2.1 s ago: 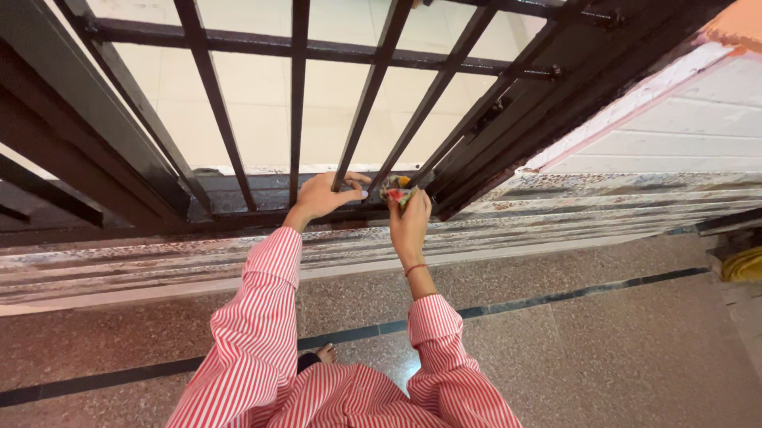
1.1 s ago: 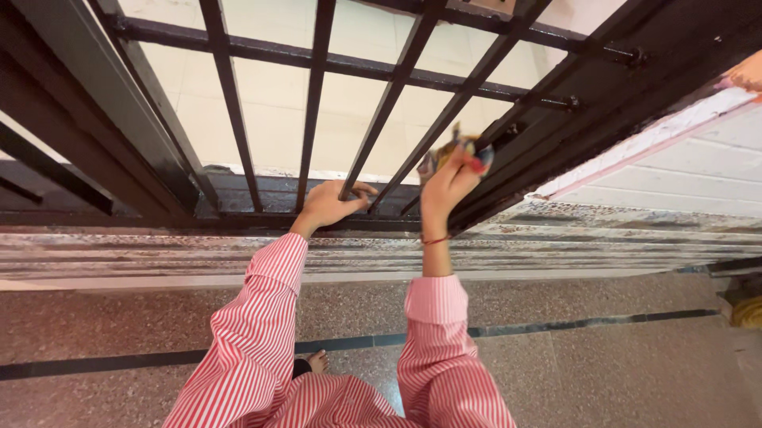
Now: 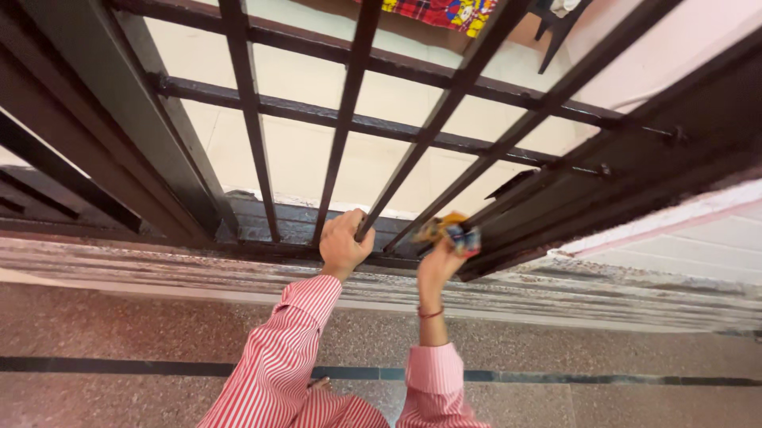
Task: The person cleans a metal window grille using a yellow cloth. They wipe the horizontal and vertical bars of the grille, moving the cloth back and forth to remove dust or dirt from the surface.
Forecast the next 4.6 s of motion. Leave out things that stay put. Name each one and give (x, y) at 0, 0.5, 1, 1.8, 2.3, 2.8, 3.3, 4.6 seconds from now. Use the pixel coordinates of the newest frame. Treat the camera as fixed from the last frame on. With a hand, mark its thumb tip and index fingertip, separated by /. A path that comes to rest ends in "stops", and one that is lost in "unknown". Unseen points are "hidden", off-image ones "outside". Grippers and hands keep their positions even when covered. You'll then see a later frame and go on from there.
yellow multicolored cloth: (448, 233) (519, 195) (494, 211) (454, 223) (506, 199) (434, 243) (445, 239) (435, 248)
right hand: (449, 230)/(459, 222) (538, 184)/(539, 171) (506, 206)/(505, 196) (453, 223)/(475, 211) (509, 189)/(492, 186) (434, 237)/(433, 234) (454, 240)/(456, 231) (444, 244)/(447, 239)

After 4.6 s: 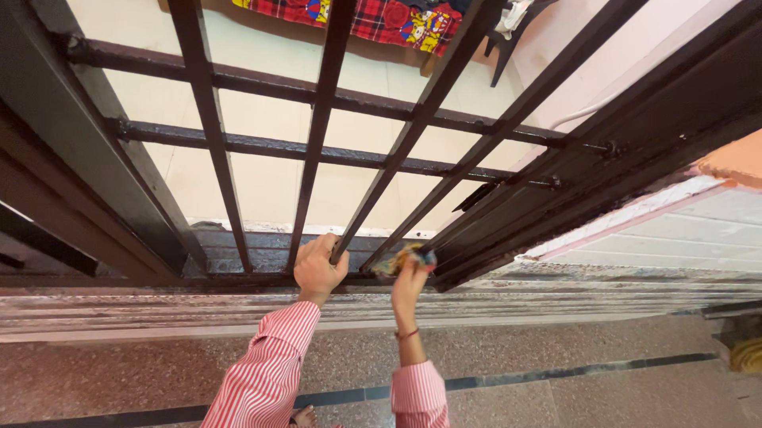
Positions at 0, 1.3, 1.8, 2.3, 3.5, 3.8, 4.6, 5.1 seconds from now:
yellow multicolored cloth: (405, 259) (418, 250) (428, 242) (474, 210) (438, 239) (487, 210) (400, 266) (459, 218)
right hand: (413, 255)/(415, 250) (414, 246)/(414, 241) (419, 239)/(430, 228) (478, 204)/(476, 198) (443, 239)/(451, 229) (503, 195)/(487, 189) (394, 271)/(401, 264) (456, 216)/(454, 207)

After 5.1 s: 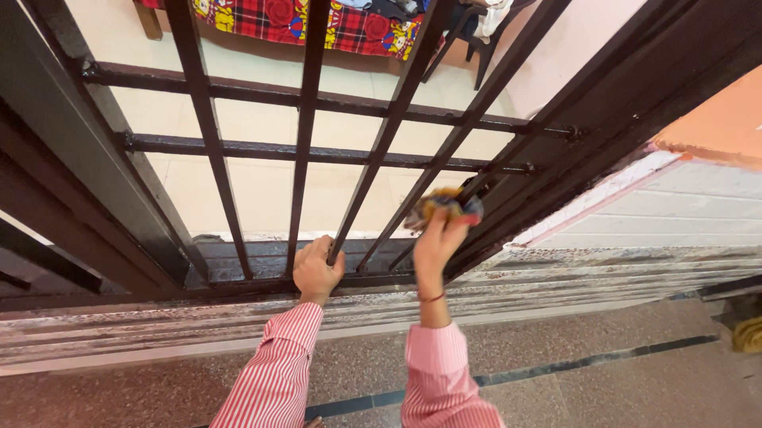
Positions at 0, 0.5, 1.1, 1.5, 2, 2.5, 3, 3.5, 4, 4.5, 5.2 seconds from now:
yellow multicolored cloth: (444, 208) (461, 199) (396, 255) (431, 222) (443, 225) (403, 258) (375, 248) (363, 267) (418, 203) (405, 221) (354, 266)
left hand: (339, 250)/(333, 248) (338, 249)/(332, 248) (337, 247)/(331, 248) (339, 248)/(331, 247) (338, 249)/(332, 250) (334, 258)/(327, 241) (275, 284)/(261, 263) (222, 245)/(258, 242) (245, 226)/(252, 223) (237, 224)/(244, 225) (232, 224)/(237, 227)
right hand: (441, 206)/(438, 198) (465, 200)/(469, 183) (393, 259)/(393, 261) (434, 221)/(431, 208) (465, 211)/(438, 211) (409, 272)/(406, 261) (377, 270)/(370, 255) (369, 283)/(360, 270) (428, 193)/(416, 182) (408, 219)/(407, 202) (359, 277)/(365, 260)

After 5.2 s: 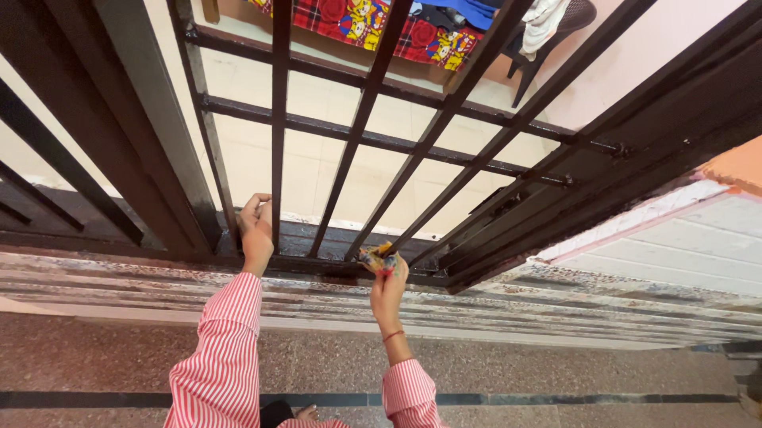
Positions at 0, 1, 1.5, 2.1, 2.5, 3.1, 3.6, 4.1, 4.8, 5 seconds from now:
yellow multicolored cloth: (379, 258) (437, 215) (384, 259) (426, 225) (437, 215) (385, 257) (455, 185) (412, 229) (389, 253) (387, 256)
left hand: (272, 200)/(276, 203) (277, 203)/(282, 204) (276, 202)/(280, 203) (274, 205)/(279, 207) (276, 202)/(280, 206) (276, 203)/(282, 205) (273, 203)/(284, 205) (267, 200)/(288, 207) (341, 235)/(317, 205) (344, 236)/(352, 237)
right hand: (382, 270)/(390, 254) (438, 216)/(444, 201) (389, 272)/(395, 254) (428, 229)/(434, 212) (438, 221)/(454, 203) (379, 266)/(397, 254) (458, 181)/(448, 172) (409, 228)/(401, 218) (384, 257)/(377, 247) (384, 257)/(373, 249)

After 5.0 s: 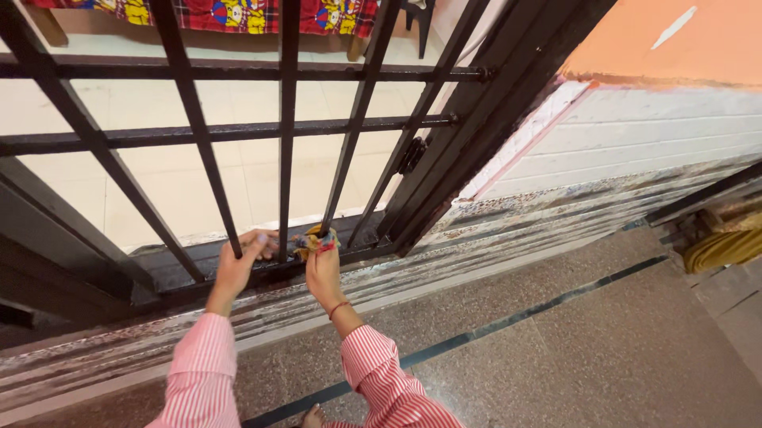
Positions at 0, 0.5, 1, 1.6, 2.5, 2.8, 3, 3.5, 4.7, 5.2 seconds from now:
yellow multicolored cloth: (317, 241) (387, 252) (404, 206) (430, 147) (387, 213) (433, 130) (425, 158) (385, 223) (436, 140) (393, 193)
right hand: (314, 244)/(301, 239) (408, 257)/(402, 237) (400, 214)/(404, 200) (431, 141)/(423, 146) (387, 207)/(388, 203) (433, 136)/(432, 132) (424, 154)/(418, 154) (385, 227)/(384, 221) (438, 134)/(440, 126) (400, 191)/(400, 186)

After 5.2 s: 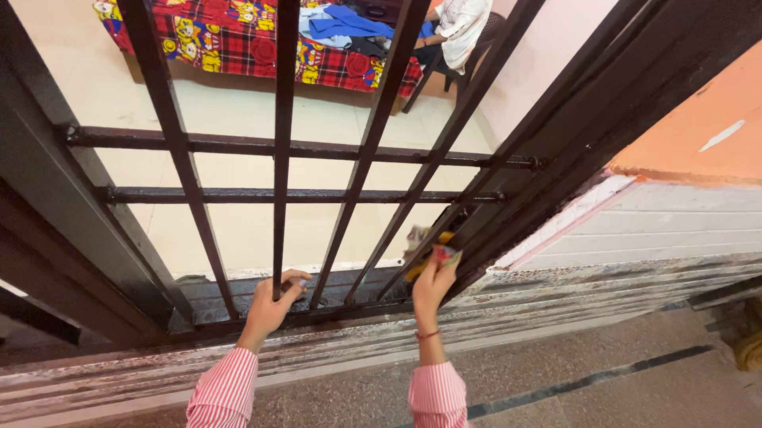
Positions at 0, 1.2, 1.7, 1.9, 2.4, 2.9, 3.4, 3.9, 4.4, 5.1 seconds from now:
yellow multicolored cloth: (429, 252) (438, 249) (480, 213) (450, 238) (407, 293) (489, 212) (447, 257) (406, 301) (415, 288) (415, 293)
right hand: (437, 252)/(437, 246) (435, 249)/(454, 234) (475, 213)/(489, 200) (448, 243)/(471, 230) (401, 291)/(405, 283) (479, 210)/(504, 198) (440, 254)/(461, 242) (404, 298)/(403, 288) (408, 283)/(406, 278) (406, 290)/(408, 284)

